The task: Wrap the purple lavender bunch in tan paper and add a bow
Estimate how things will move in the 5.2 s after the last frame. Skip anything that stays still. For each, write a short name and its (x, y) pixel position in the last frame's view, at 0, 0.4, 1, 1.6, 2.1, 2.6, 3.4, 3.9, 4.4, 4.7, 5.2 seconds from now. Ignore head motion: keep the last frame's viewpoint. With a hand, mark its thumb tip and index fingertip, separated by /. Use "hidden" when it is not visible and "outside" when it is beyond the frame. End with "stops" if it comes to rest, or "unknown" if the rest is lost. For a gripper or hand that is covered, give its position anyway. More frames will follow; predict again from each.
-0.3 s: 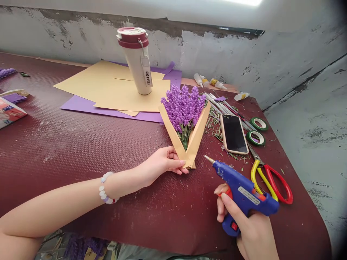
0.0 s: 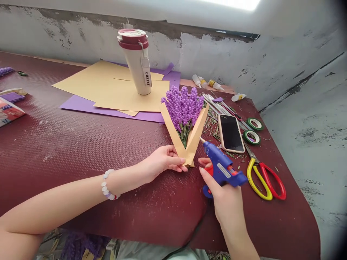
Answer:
blue hot glue gun: (220, 165) (211, 154) (221, 171) (217, 190) (214, 191) (215, 191) (215, 193) (228, 183) (225, 170) (224, 169) (225, 175)
left hand: (189, 162)/(187, 156) (191, 158)/(188, 156) (194, 154)/(190, 157) (193, 154)/(190, 158) (193, 155)/(188, 159) (193, 155)/(188, 158) (193, 154)/(189, 159) stops
right hand: (201, 167)/(203, 163) (192, 158)/(197, 157) (204, 173)/(203, 175) (201, 187)/(202, 189) (201, 190)/(199, 199) (205, 192)/(204, 202) (206, 196)/(201, 202) (212, 185)/(218, 199) (214, 178)/(228, 194) (213, 177)/(226, 192) (216, 182)/(226, 195)

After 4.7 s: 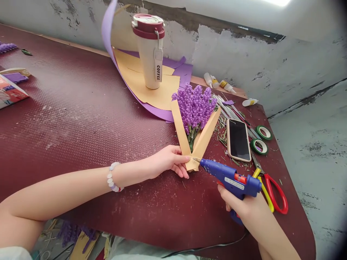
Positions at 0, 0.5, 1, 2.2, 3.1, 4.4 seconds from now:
blue hot glue gun: (231, 179) (232, 186) (243, 185) (232, 189) (216, 176) (216, 176)
lavender bouquet wrapped in tan paper: (194, 126) (195, 126) (194, 126) (194, 126) (194, 129) (190, 133)
left hand: (198, 160)/(193, 163) (197, 160)/(193, 162) (197, 160)/(193, 163) (192, 157)/(190, 160) (197, 160)/(188, 163) (195, 164)/(186, 170)
right hand: (219, 185)/(230, 203) (221, 191)/(230, 205) (224, 186)/(227, 179) (225, 190)/(215, 196) (214, 188)/(224, 177) (201, 86)/(203, 82)

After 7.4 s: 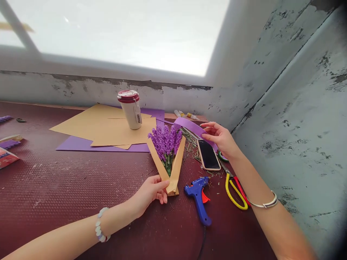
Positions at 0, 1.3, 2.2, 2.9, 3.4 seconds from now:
lavender bouquet wrapped in tan paper: (167, 157) (167, 167) (166, 163) stops
narrow purple ribbon strip: (168, 122) (168, 122) (168, 122) (168, 122) (159, 116)
wide purple ribbon strip: (191, 126) (202, 131) hidden (168, 122) (145, 119)
left hand: (174, 181)/(169, 186) (180, 198)/(179, 209) (177, 197)/(186, 203) stops
right hand: (201, 135)/(201, 126) (204, 114)/(208, 108) unknown

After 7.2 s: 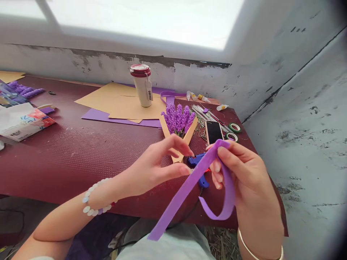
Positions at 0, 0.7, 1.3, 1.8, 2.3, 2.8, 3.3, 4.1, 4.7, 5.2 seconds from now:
narrow purple ribbon strip: (217, 147) (178, 162) (187, 158) (178, 170) (185, 168) (184, 167) (183, 167) (184, 175) (179, 170) (177, 167)
left hand: (194, 164)/(190, 154) (167, 152)/(170, 150) (175, 159)/(179, 171) (153, 156)/(145, 167) (160, 158)/(158, 163) (179, 165)/(180, 153) (181, 172)/(178, 152) (180, 167)/(180, 175) (177, 163)/(180, 166) (167, 158)/(178, 172)
right hand: (214, 147)/(210, 150) (190, 169)/(189, 167) (199, 165)/(198, 170) (203, 180)/(205, 191) (214, 160)/(207, 169) (201, 157)/(202, 153) (194, 160)/(197, 158) (201, 171)/(192, 173) (191, 174)/(180, 174) (185, 174)/(176, 171)

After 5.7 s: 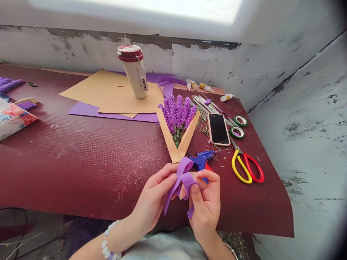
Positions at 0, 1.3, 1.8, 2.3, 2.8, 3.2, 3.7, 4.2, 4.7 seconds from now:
narrow purple ribbon strip: (183, 176) (181, 173) (179, 172) (183, 173) (181, 174) (183, 180) (184, 179) (184, 170) (182, 169)
left hand: (179, 175)/(184, 170) (179, 171)/(179, 172) (184, 179)/(182, 166) (181, 179)/(187, 179) (181, 169)/(183, 176) (180, 172)/(182, 178) (184, 175)/(190, 168) (184, 171)/(182, 165) (181, 168)/(183, 175)
right hand: (195, 184)/(197, 179) (187, 174)/(190, 176) (183, 176)/(188, 170) (183, 176)/(188, 177) (181, 175)/(184, 178) (187, 175)/(190, 180) (188, 178)/(189, 179) (193, 171)/(193, 172) (187, 173)/(186, 169)

